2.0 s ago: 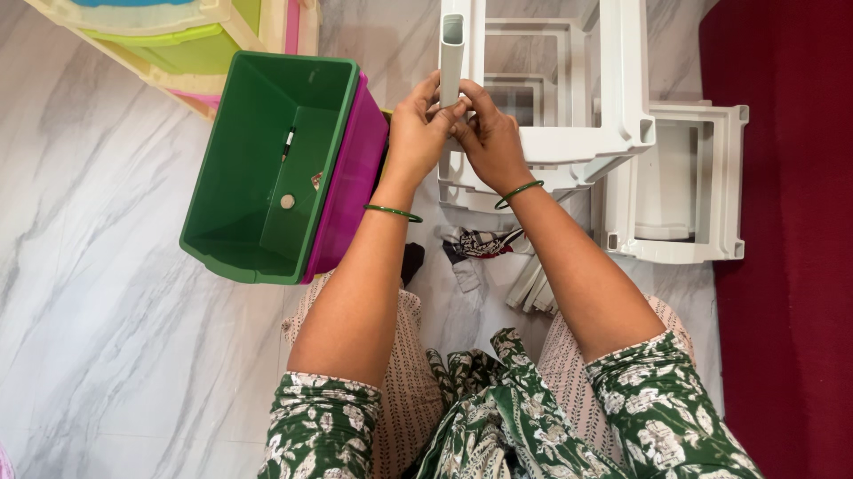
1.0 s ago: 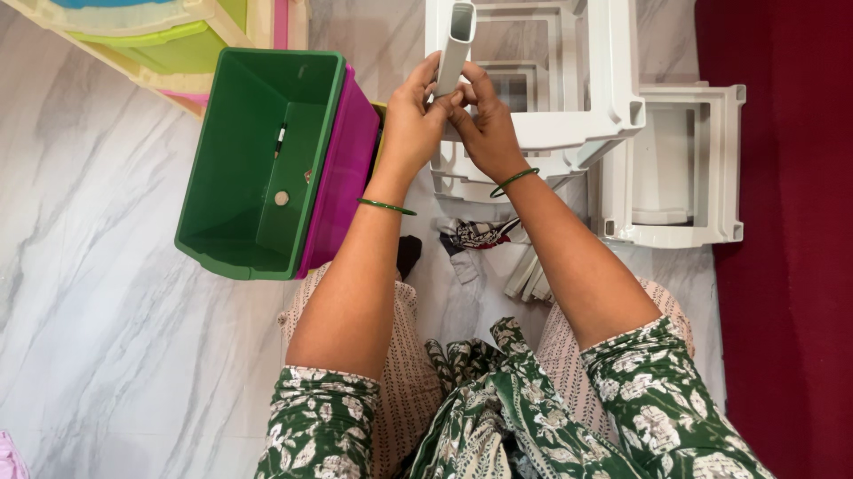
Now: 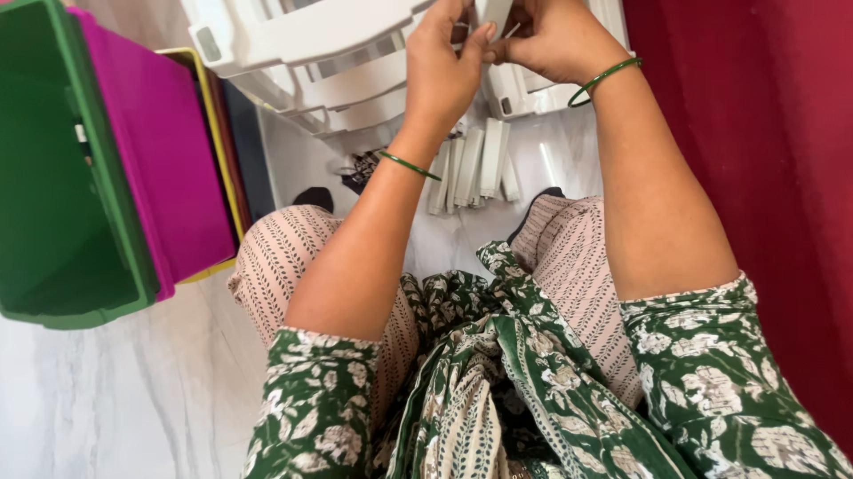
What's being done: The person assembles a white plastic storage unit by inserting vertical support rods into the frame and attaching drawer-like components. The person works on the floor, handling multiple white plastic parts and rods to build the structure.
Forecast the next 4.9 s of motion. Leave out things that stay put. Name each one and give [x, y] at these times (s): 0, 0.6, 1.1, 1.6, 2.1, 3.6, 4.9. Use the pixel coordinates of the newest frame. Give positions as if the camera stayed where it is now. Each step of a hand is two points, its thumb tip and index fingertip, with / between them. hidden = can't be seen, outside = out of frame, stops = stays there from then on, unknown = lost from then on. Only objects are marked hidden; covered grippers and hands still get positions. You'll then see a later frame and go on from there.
white plastic support rod: [493, 19] [495, 113] [483, 140] [486, 140] [493, 173] stops
left hand: [489, 27]/[479, 2] [490, 137]/[478, 128] [482, 172]/[479, 171] [483, 171]/[479, 175] [489, 84]/[490, 75] outside outside
right hand: [483, 53]/[485, 25] [490, 150]/[508, 115] [487, 185]/[501, 140] [487, 185]/[501, 141] [480, 113]/[497, 58] outside outside

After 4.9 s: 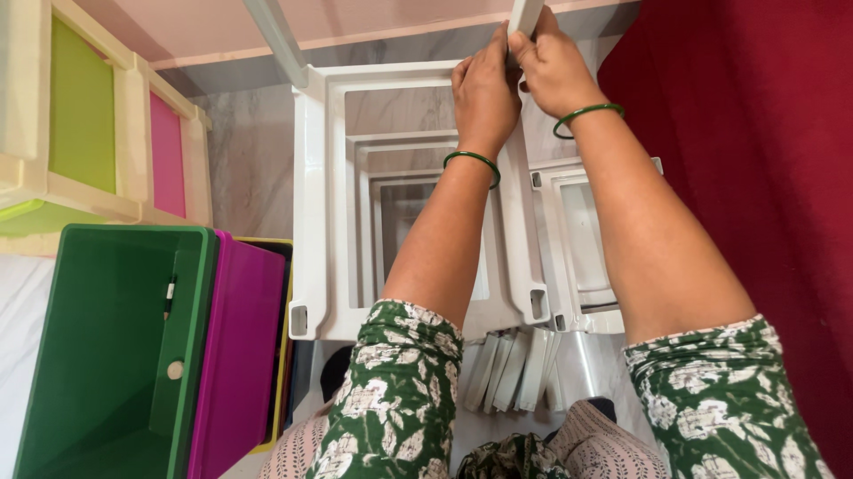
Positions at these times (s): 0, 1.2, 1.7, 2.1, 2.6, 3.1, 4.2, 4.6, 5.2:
white plastic support rod: [525, 19] [530, 29] [528, 29] [521, 26] [544, 47] [649, 296] [577, 357] [574, 349] hidden
left hand: [506, 80]/[503, 24] [514, 71]/[508, 33] [510, 75]/[504, 30] [503, 83]/[497, 37] [513, 94]/[510, 48] [643, 264]/[645, 247] [558, 380]/[555, 358] [562, 388]/[554, 365] [612, 316]/[613, 292]
right hand: [514, 32]/[521, 12] [521, 44]/[534, 20] [521, 39]/[537, 30] [509, 40]/[528, 13] [514, 72]/[538, 40] [644, 234]/[639, 240] [564, 373]/[558, 367] [559, 366]/[566, 354] [615, 273]/[617, 259]

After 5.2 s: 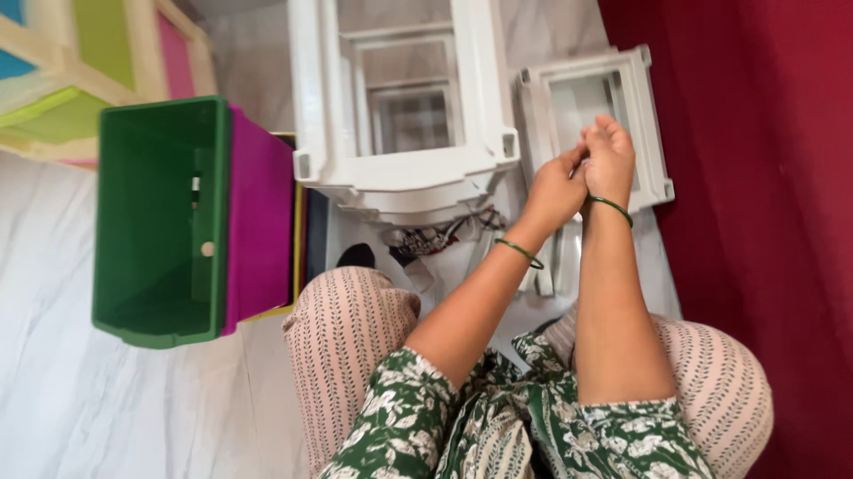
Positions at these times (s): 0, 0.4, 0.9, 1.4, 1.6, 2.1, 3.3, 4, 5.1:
left hand: [587, 163]/[589, 146] [389, 15]/outside outside outside outside outside outside outside outside
right hand: [593, 135]/[597, 125] [400, 14]/outside outside outside outside outside outside outside outside

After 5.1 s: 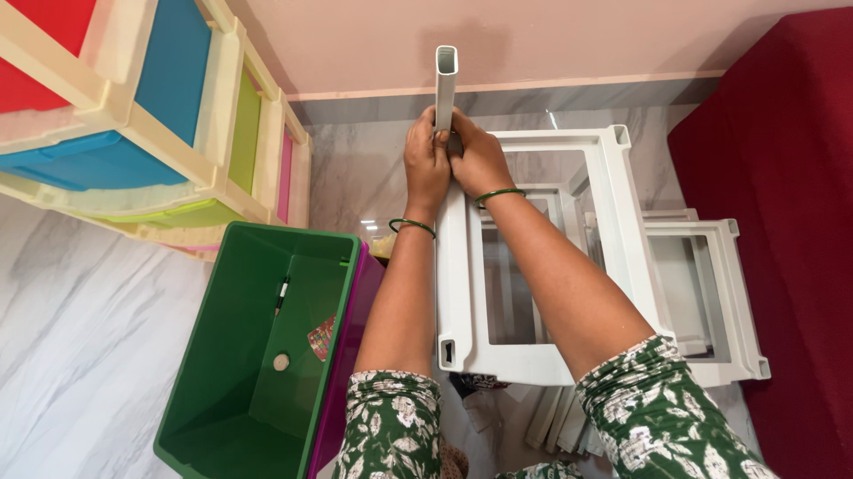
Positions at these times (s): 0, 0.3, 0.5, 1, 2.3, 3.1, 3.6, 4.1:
white plastic support rod: [445, 93] [446, 87] [437, 78] [422, 75] [749, 367] [600, 393] [606, 375] hidden
left hand: [443, 130]/[437, 107] [445, 128]/[439, 107] [441, 117]/[439, 103] [431, 118]/[433, 104] [722, 393]/[738, 367] [594, 419]/[588, 404] [602, 399]/[603, 400] [589, 338]/[587, 322]
right hand: [448, 142]/[442, 107] [448, 141]/[445, 109] [446, 144]/[444, 110] [450, 153]/[441, 107] [696, 382]/[717, 372] [590, 423]/[591, 437] [596, 398]/[606, 391] [583, 341]/[571, 322]

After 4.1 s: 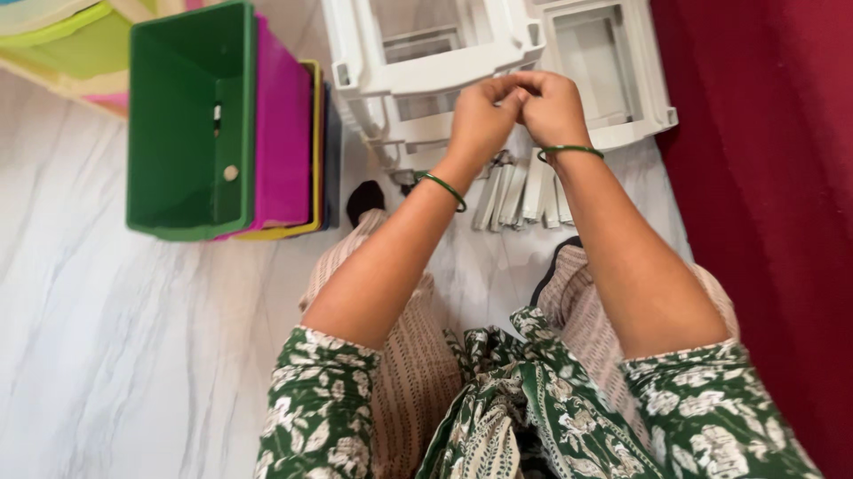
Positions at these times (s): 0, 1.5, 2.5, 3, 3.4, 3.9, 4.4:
white plastic rectangular frame: [426, 20] [419, 2] [421, 16] [419, 13] stops
left hand: [521, 94]/[520, 85] [366, 103]/[339, 103] [454, 92]/[444, 98] [494, 89]/[497, 92] [490, 89]/[493, 94] [506, 104]/[509, 78] [518, 84]/[527, 57]
right hand: [515, 97]/[503, 83] [463, 85]/[467, 97] [521, 94]/[517, 91] [523, 88]/[535, 74] [521, 91]/[527, 89] [521, 85]/[528, 81] [511, 92]/[528, 65]

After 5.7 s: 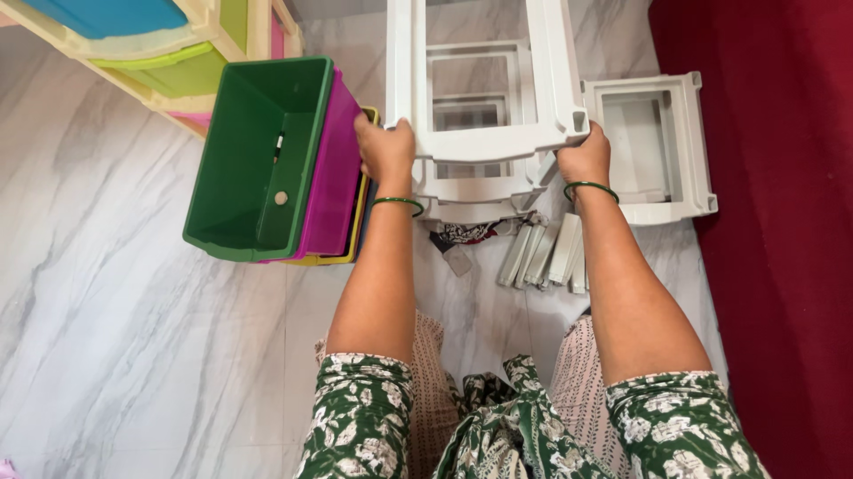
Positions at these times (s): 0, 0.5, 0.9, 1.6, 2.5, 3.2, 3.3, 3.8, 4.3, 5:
white plastic rectangular frame: [480, 56] [484, 56] [484, 55] [484, 50] [486, 35] [486, 49] [485, 43] [485, 40] [486, 35] [508, 19]
left hand: [404, 121]/[363, 116] [408, 119]/[386, 121] [401, 121]/[379, 120] [398, 110]/[400, 113] [392, 93]/[381, 87] [392, 93]/[402, 96] [391, 92]/[401, 95] [396, 90]/[404, 95] [403, 87]/[409, 87] [415, 77]/[422, 70]
right hand: [554, 145]/[570, 124] [563, 142]/[578, 113] [564, 134]/[585, 107] [555, 142]/[568, 125] [575, 127]/[581, 103] [613, 78]/[598, 85] [618, 77]/[604, 80] [569, 93]/[603, 94] [571, 100]/[604, 85] [606, 89]/[633, 55]

